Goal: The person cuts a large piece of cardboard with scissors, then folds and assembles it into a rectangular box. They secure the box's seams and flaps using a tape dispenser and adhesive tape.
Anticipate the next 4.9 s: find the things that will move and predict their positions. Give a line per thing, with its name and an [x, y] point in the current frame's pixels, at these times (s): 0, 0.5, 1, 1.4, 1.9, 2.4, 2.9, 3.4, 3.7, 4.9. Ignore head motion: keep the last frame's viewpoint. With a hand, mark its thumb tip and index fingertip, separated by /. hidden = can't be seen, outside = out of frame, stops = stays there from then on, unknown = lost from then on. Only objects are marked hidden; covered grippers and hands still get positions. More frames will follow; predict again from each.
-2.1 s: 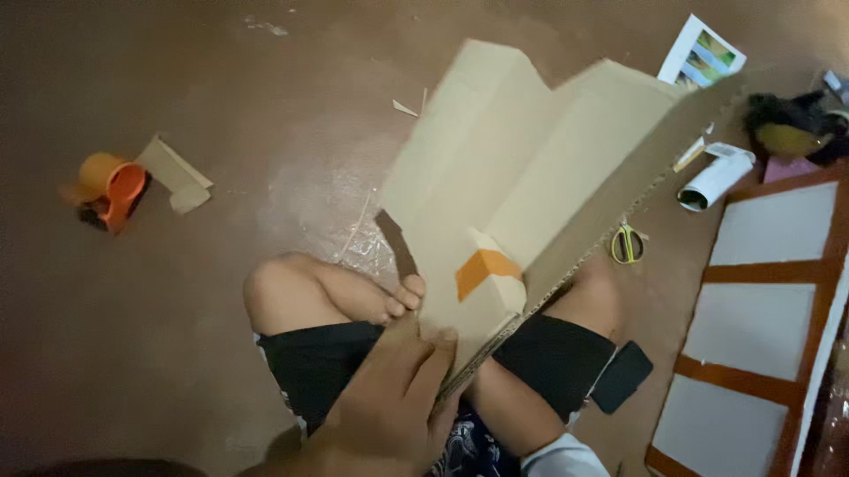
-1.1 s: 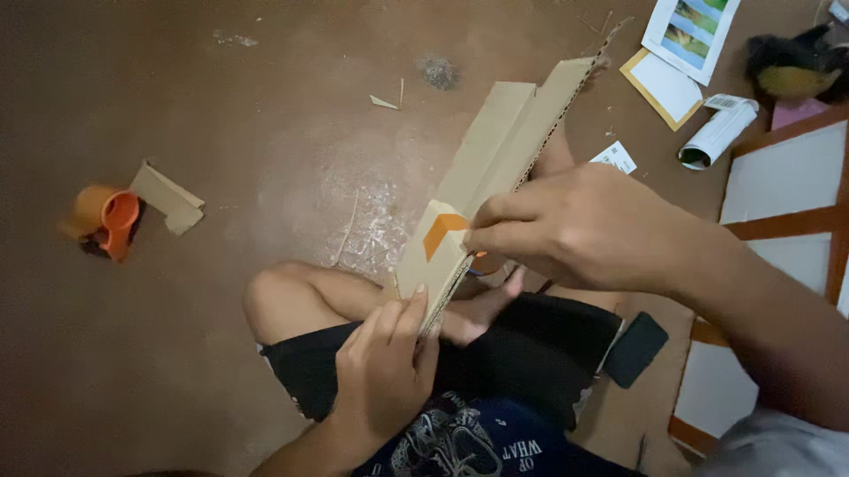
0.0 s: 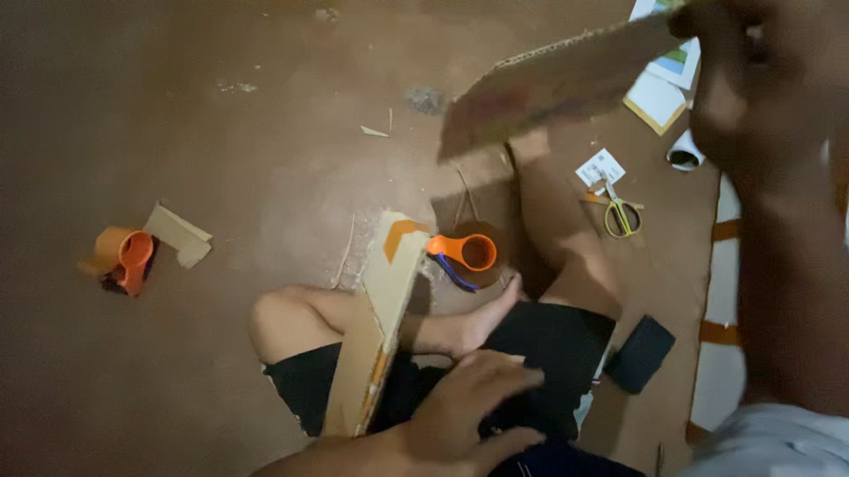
large creased cardboard sheet: [564, 82] [640, 178] [589, 211] [553, 211] [544, 208] [536, 229] [531, 254] [526, 248] [522, 248] [598, 205]
yellow-handled scissors: [617, 208] [617, 208] [617, 208] [617, 208] [597, 213] [609, 242] [499, 461] [469, 402] [470, 400] [500, 354]
left hand: [535, 428]/[539, 358] [562, 338]/[557, 329] [568, 274]/[570, 274] [532, 297]/[535, 299] [517, 294]/[517, 297] [507, 301]/[509, 306] [499, 315]/[499, 321] [495, 310]/[496, 314] [493, 314]/[495, 318] [551, 158]/[539, 149]
right hand: [669, 56]/[681, 39] [631, 251]/[633, 245] [577, 275]/[580, 265] [553, 301]/[553, 285] [641, 193]/[646, 184] [621, 215]/[626, 214] [537, 427]/[534, 410] [505, 364]/[513, 366] [506, 352]/[513, 363] [541, 329]/[541, 335]

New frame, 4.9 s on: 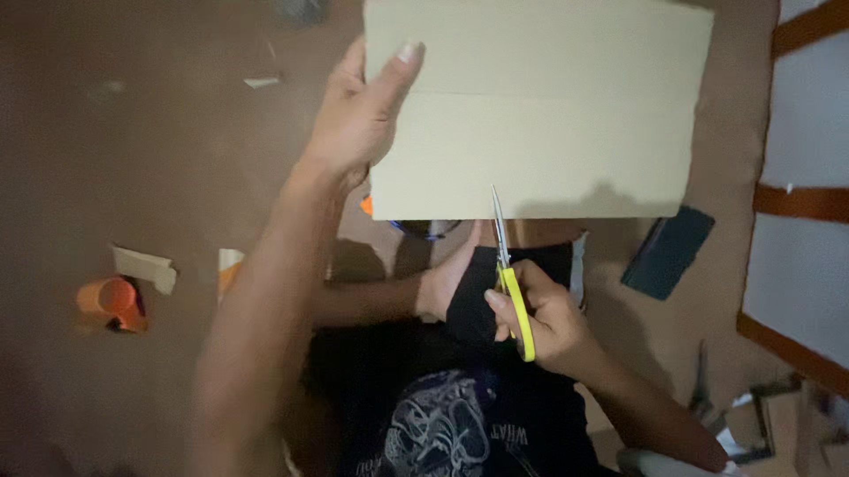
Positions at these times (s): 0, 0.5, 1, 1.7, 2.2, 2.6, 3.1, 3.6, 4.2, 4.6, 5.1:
large creased cardboard sheet: [533, 93] [303, 99] [247, 155] [240, 147] [264, 134] [293, 132] [224, 141] [270, 140] [257, 124] [141, 140] [188, 152]
yellow-handled scissors: [509, 276] [432, 337] [403, 380] [415, 380] [420, 373] [418, 372] [429, 359] [431, 379] [432, 360] [486, 443] [417, 410]
left hand: [418, 45]/[417, 24] [102, 233]/[90, 175] [66, 292]/[55, 236] [78, 311]/[61, 245] [118, 304]/[109, 246] [93, 294]/[125, 221] [11, 264]/[45, 195] [51, 262]/[57, 204] [42, 255]/[55, 202] outside [10, 300]/[13, 242]
right hand: [492, 295]/[499, 299] [427, 370]/[436, 345] [397, 417]/[400, 384] [407, 405]/[413, 388] [410, 390]/[424, 384] [406, 388]/[418, 380] [419, 376]/[435, 369] [416, 403]/[437, 392] [416, 386]/[438, 376] [463, 473]/[464, 438] [426, 449]/[436, 422]

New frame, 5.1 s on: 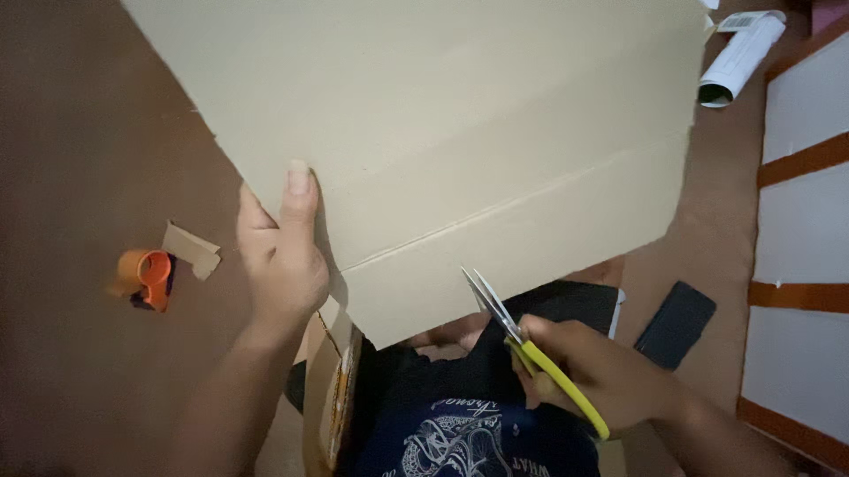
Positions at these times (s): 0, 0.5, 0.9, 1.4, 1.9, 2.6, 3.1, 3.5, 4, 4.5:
large creased cardboard sheet: [444, 113] [421, 109] [402, 99] [386, 87] [423, 102] [422, 106] [427, 114] [468, 114] [474, 117] [468, 109]
yellow-handled scissors: [523, 344] [531, 348] [543, 331] [558, 348] [539, 328] [522, 318] [522, 325] [530, 334] stops
left hand: [294, 175]/[293, 143] [285, 175]/[292, 160] [370, 225]/[342, 175] [355, 229]/[350, 187] [379, 246]/[370, 207] [376, 246]/[370, 204] [379, 261]/[369, 226] [397, 274]/[391, 253] [404, 277]/[404, 255] [398, 247]/[405, 229]
right hand: [524, 379]/[521, 372] [529, 383]/[532, 373] [537, 360]/[543, 355] [557, 382]/[563, 369] [532, 356]/[543, 350] [527, 360]/[499, 327] [522, 356]/[506, 337] [530, 354]/[516, 346] [515, 348]/[516, 355] [524, 342]/[524, 351]

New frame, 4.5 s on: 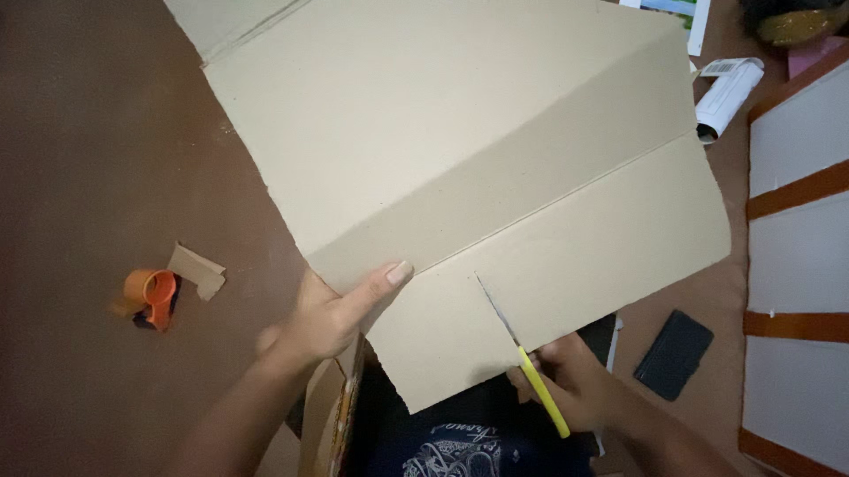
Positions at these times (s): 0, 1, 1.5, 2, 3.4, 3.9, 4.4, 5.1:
large creased cardboard sheet: [464, 146] [476, 137] [400, 109] [452, 134] [461, 153] [454, 148] [440, 143] [454, 140]
yellow-handled scissors: [525, 359] [564, 382] [607, 393] [535, 343] [511, 332] stops
left hand: [398, 271]/[405, 254] [421, 269]/[427, 250] [362, 232]/[368, 213] [389, 268]/[397, 247] [410, 295]/[416, 274] [370, 252]/[381, 231] [378, 254]/[383, 233] [396, 269]/[400, 254]
right hand: [520, 368]/[520, 377] [529, 358]/[521, 348] [628, 364]/[601, 385] [536, 363]/[529, 376] [500, 366]/[516, 361] [498, 368]/[529, 364] [494, 368]/[513, 366] [500, 362]/[533, 365]

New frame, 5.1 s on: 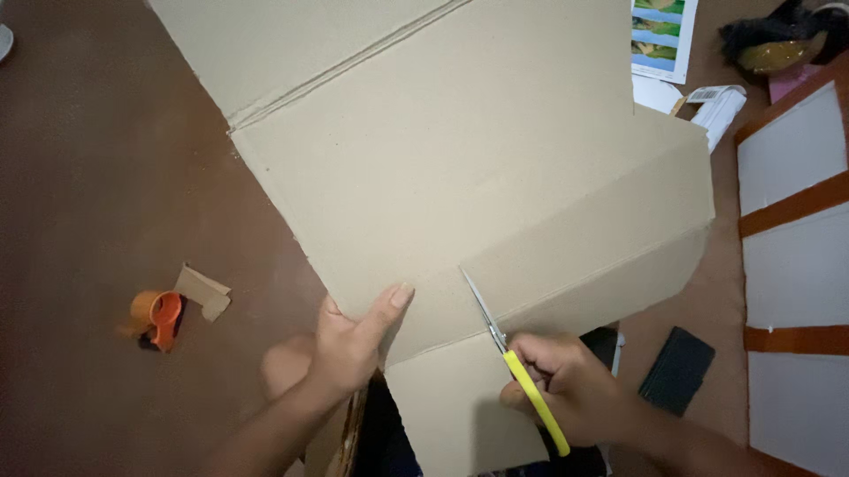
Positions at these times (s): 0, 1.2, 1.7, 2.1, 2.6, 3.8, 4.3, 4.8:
large creased cardboard sheet: [458, 172] [435, 171] [445, 165] [444, 168] [441, 164] [453, 174] [467, 175] [459, 181]
yellow-handled scissors: [509, 355] [506, 341] [499, 340] [502, 341] [499, 338] [502, 335] stops
left hand: [404, 295]/[408, 280] [419, 305]/[423, 298] [394, 295]/[399, 278] [397, 270]/[396, 249] [396, 269]/[394, 243] [405, 282]/[401, 254] [417, 294]/[414, 275] [417, 297]/[415, 281]
right hand: [505, 385]/[537, 388] [497, 368]/[507, 377] [489, 366]/[509, 381] [489, 371]/[515, 380] [489, 370]/[507, 374] [488, 360]/[503, 372] [499, 362]/[517, 371] [495, 360]/[520, 372]

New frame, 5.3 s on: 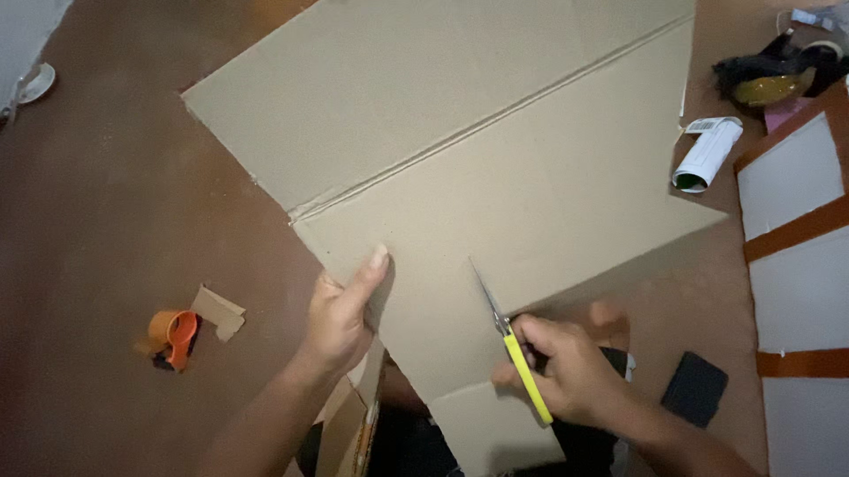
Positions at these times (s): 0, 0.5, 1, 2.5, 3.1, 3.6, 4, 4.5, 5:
large creased cardboard sheet: [478, 192] [424, 179] [450, 196] [440, 206] [447, 212] [451, 216] [463, 218] [447, 215] [436, 216]
yellow-handled scissors: [511, 341] [582, 376] [535, 356] [518, 354] [508, 354] [510, 353] [513, 352] [523, 353] [521, 360]
left hand: [381, 264]/[397, 253] [350, 235]/[360, 221] [362, 253]/[374, 237] [375, 282]/[391, 285] [384, 285]/[398, 279] [390, 291]/[404, 289] [396, 298]/[408, 302] [393, 286]/[405, 296] [389, 290]/[400, 293]
right hand: [498, 378]/[518, 363] [557, 383]/[543, 385] [519, 389]/[495, 353] [499, 374]/[504, 392] [489, 377]/[520, 381] [496, 377]/[513, 388] [499, 373]/[518, 394] [511, 376]/[524, 399] [507, 377]/[527, 402]

